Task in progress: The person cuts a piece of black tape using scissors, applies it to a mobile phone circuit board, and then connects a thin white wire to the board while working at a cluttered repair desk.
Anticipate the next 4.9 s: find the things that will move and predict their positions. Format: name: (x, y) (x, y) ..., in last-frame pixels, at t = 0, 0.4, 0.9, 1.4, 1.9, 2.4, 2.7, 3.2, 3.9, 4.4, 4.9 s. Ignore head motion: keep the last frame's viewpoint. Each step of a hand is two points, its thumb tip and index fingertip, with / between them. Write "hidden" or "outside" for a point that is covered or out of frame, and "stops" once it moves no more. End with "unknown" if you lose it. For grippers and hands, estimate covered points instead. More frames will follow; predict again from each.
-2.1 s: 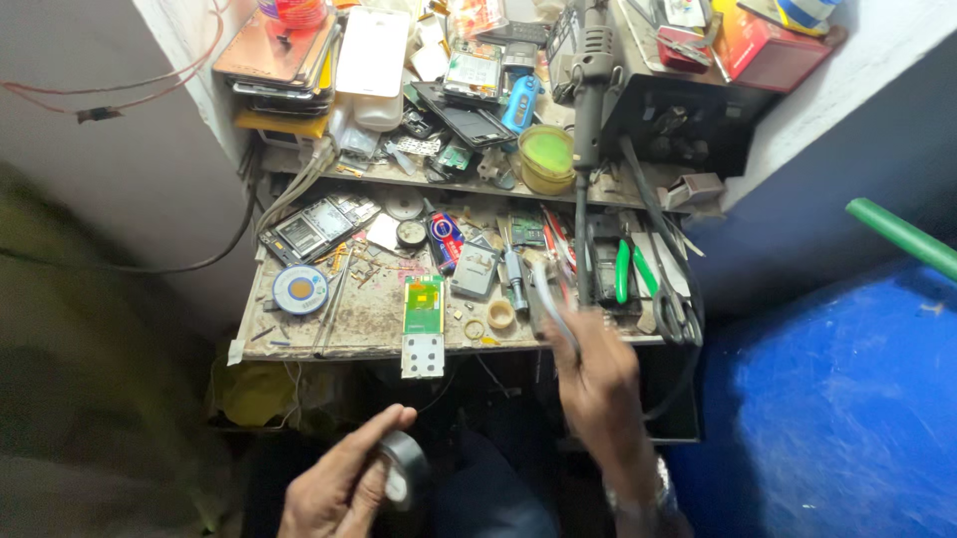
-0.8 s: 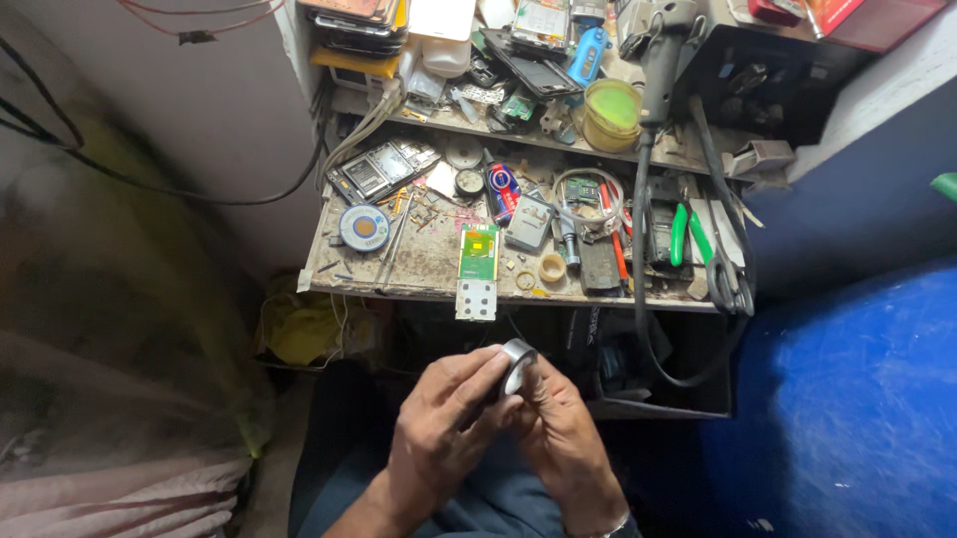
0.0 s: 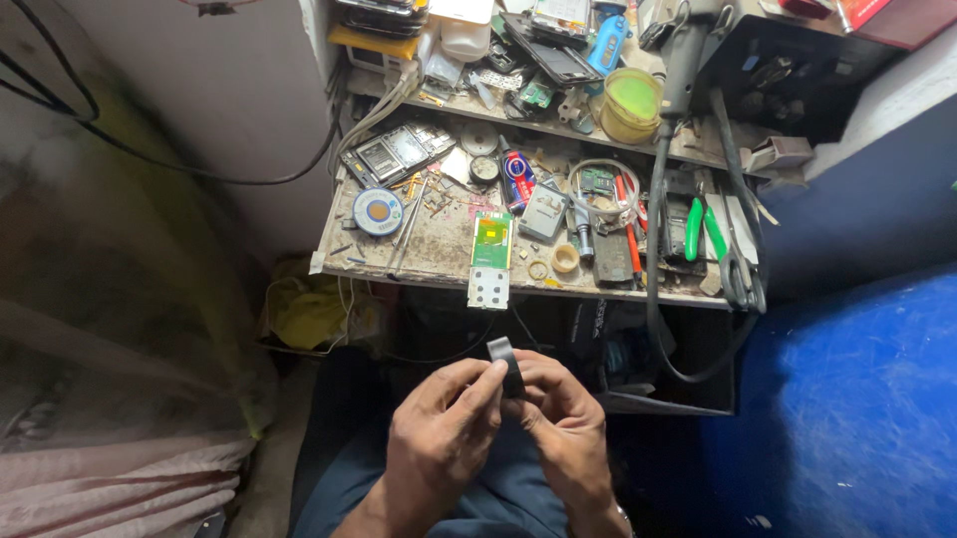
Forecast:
roll of black tape: (505, 366) (512, 364) (515, 361) (529, 358) (535, 355) (529, 347) (524, 347) (514, 347) (506, 347) stops
left hand: (497, 400)/(502, 364) (500, 392)/(496, 372) (501, 387)/(497, 370) (507, 384)/(512, 364) (512, 382)/(517, 373) (509, 377)/(504, 348) (499, 375)/(499, 355) (493, 377)/(489, 359) (489, 379)/(488, 365) (490, 376)/(484, 352) (486, 377)/(487, 351)
right hand: (508, 405)/(511, 379) (502, 406)/(513, 380) (503, 400)/(517, 379) (513, 395)/(529, 375) (519, 391)/(530, 370) (513, 383)/(525, 363) (512, 381)/(525, 365) (505, 381)/(517, 364) (496, 391)/(508, 370) stops

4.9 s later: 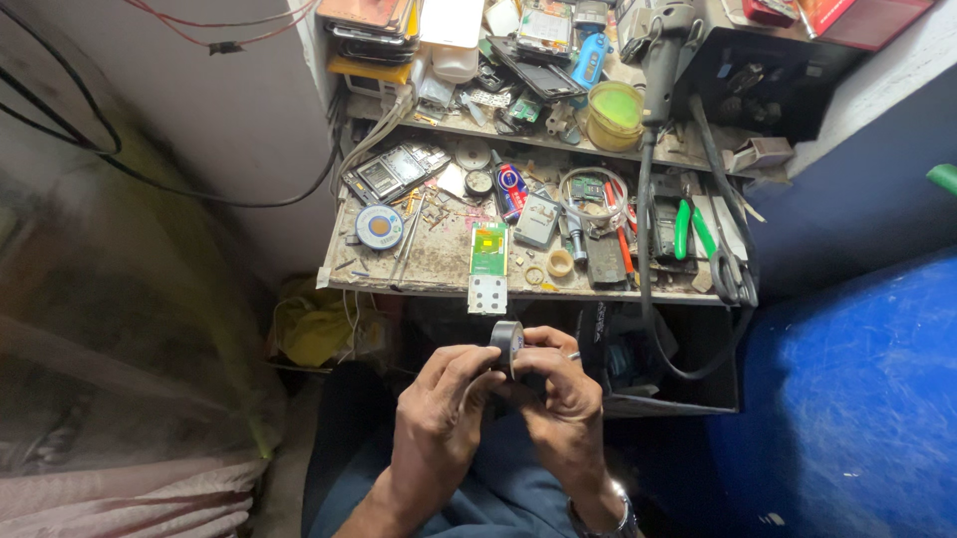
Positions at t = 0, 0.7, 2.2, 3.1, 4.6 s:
roll of black tape: (507, 347) (507, 350) (493, 348) (481, 368) outside
metal scissors: (725, 259) (725, 259) (725, 259) (725, 259) (681, 423)
left hand: (492, 379)/(492, 353) (491, 382)/(488, 359) (494, 385)/(472, 340) (479, 364)/(466, 354) (459, 520)/(461, 521)
right hand: (500, 394)/(510, 368) (495, 391)/(510, 370) (487, 393)/(500, 369) (477, 395)/(482, 378) (720, 477)/(683, 414)

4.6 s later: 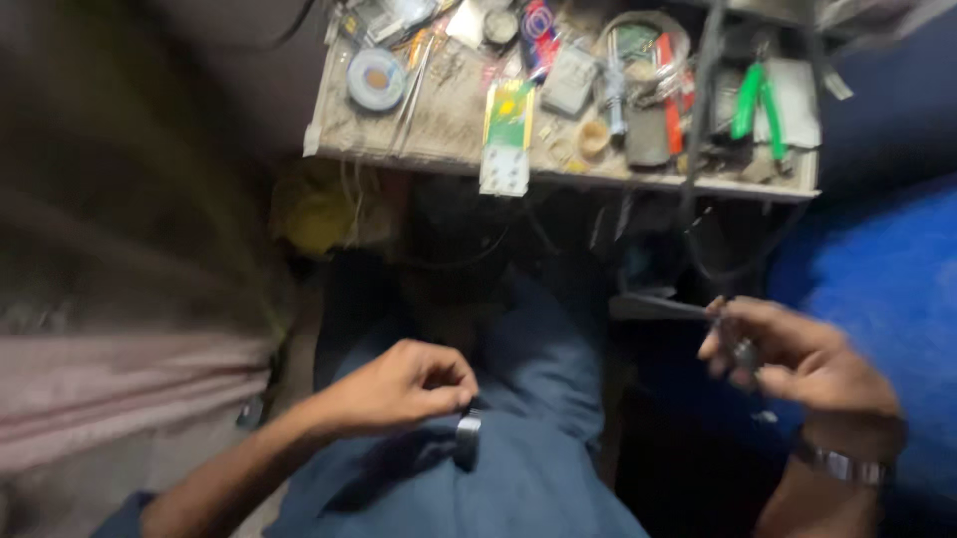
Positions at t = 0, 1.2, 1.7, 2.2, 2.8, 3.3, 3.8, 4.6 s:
roll of black tape: (468, 441) (458, 446) (453, 452) (456, 385) (460, 306) (545, 222) (662, 87) (659, 81)
metal scissors: (715, 321) (558, 417) (561, 414) (869, 119) (794, 144) (800, 122) stops
small piece of black tape: hidden hidden hidden hidden hidden hidden (490, 161) (498, 195)
left hand: (462, 403)/(464, 404) (460, 449)/(464, 406) (444, 448)/(460, 387) (454, 354)/(466, 330) (457, 334)/(426, 243) (564, 265)/(523, 157) (510, 230)/(482, 164) (477, 194)/(494, 194)
right hand: (743, 377)/(710, 312) (606, 451)/(564, 413) (629, 470)/(569, 406) (871, 167)/(852, 154) (798, 170)/(818, 163) (573, 249)/(559, 226) (648, 132)/(660, 109) (513, 205)/(514, 207)

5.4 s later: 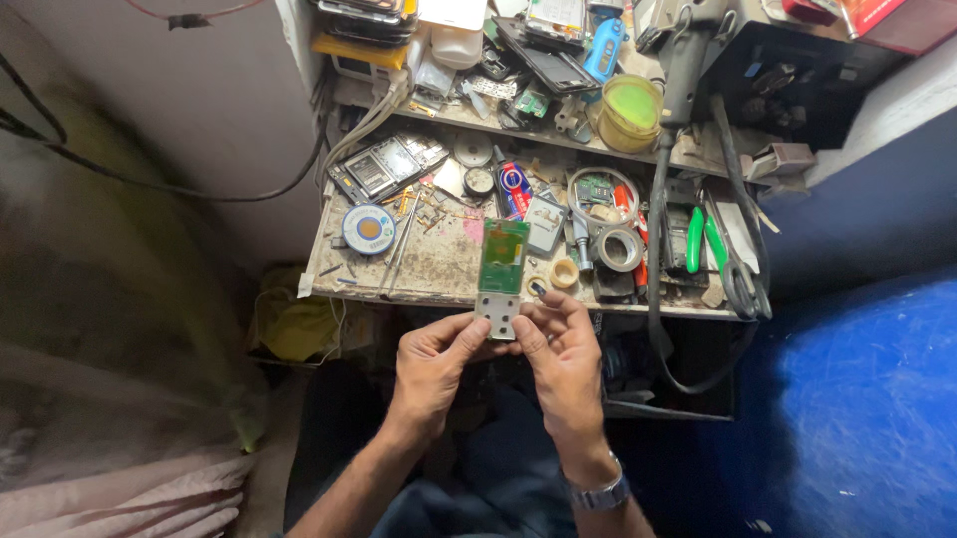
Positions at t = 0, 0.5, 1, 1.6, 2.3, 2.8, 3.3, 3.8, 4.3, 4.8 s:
green phone circuit board with white keypad: (501, 278) (508, 258) (517, 235) (512, 210) (525, 208) (526, 194) (520, 199) (522, 198) (526, 190) (528, 191)
small piece of black tape: (540, 291) (557, 267) (572, 245) (571, 225) (587, 217) (592, 205) (586, 205) (587, 203) (590, 198) (592, 197)
left hand: (483, 326)/(497, 316) (491, 323)/(500, 298) (492, 310)/(505, 282) (487, 290)/(495, 266) (445, 261)/(477, 255) (491, 280)/(502, 258) (490, 265)/(503, 258) (490, 267)/(503, 252) (494, 278)/(512, 259) (493, 278)/(509, 258)
right hand: (523, 324)/(539, 293) (529, 314)/(559, 271) (535, 308)/(573, 252) (541, 292)/(574, 233) (545, 282)/(586, 225) (546, 269)/(591, 212) stops

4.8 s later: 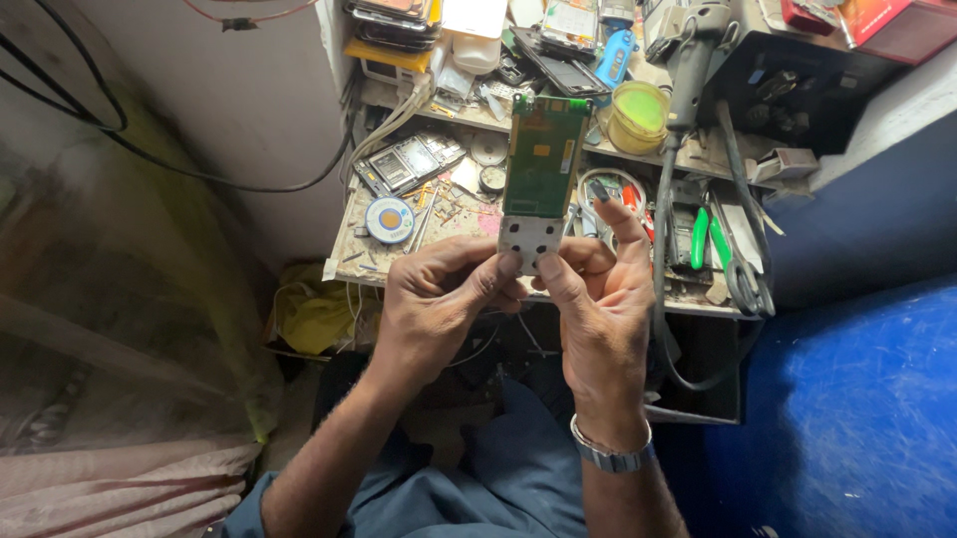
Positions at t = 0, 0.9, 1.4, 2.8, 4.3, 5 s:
green phone circuit board with white keypad: (541, 185) (525, 181) (525, 181) (525, 183) (527, 186) (517, 190)

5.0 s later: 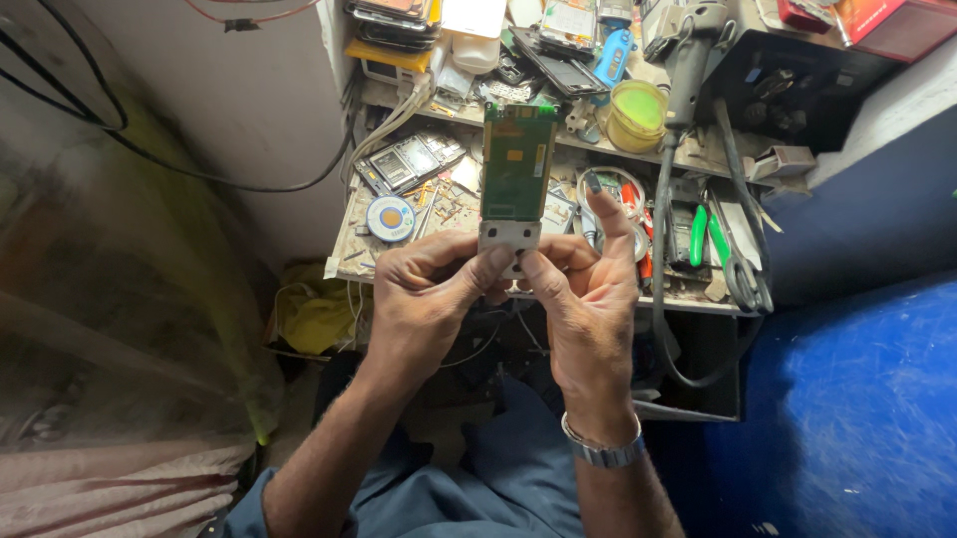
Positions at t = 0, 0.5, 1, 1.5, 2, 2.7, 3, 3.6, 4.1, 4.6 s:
green phone circuit board with white keypad: (516, 190) (489, 201) (491, 209) (495, 212) (490, 216) (480, 226) (473, 230) (474, 234) (472, 244) (462, 251)
small piece of black tape: (594, 184) (533, 235) (508, 243) hidden hidden hidden (481, 254) (480, 261) (480, 266) (468, 271)
left hand: (502, 256)/(513, 238) (487, 262)/(490, 256) (491, 272)/(488, 266) (492, 276)/(491, 271) (483, 284)/(485, 266) (477, 288)/(482, 277) (473, 289)/(478, 282) (475, 294)/(477, 285) (472, 301)/(476, 293) (459, 304)/(468, 299)
right hand: (536, 256)/(587, 192) (553, 253)/(544, 242) (520, 250)/(512, 245) (515, 251)/(511, 244) (501, 254)/(515, 246) (488, 248)/(487, 235) (500, 248)/(486, 235) (488, 256)/(482, 247) (503, 260)/(481, 249) (489, 272)/(471, 256)

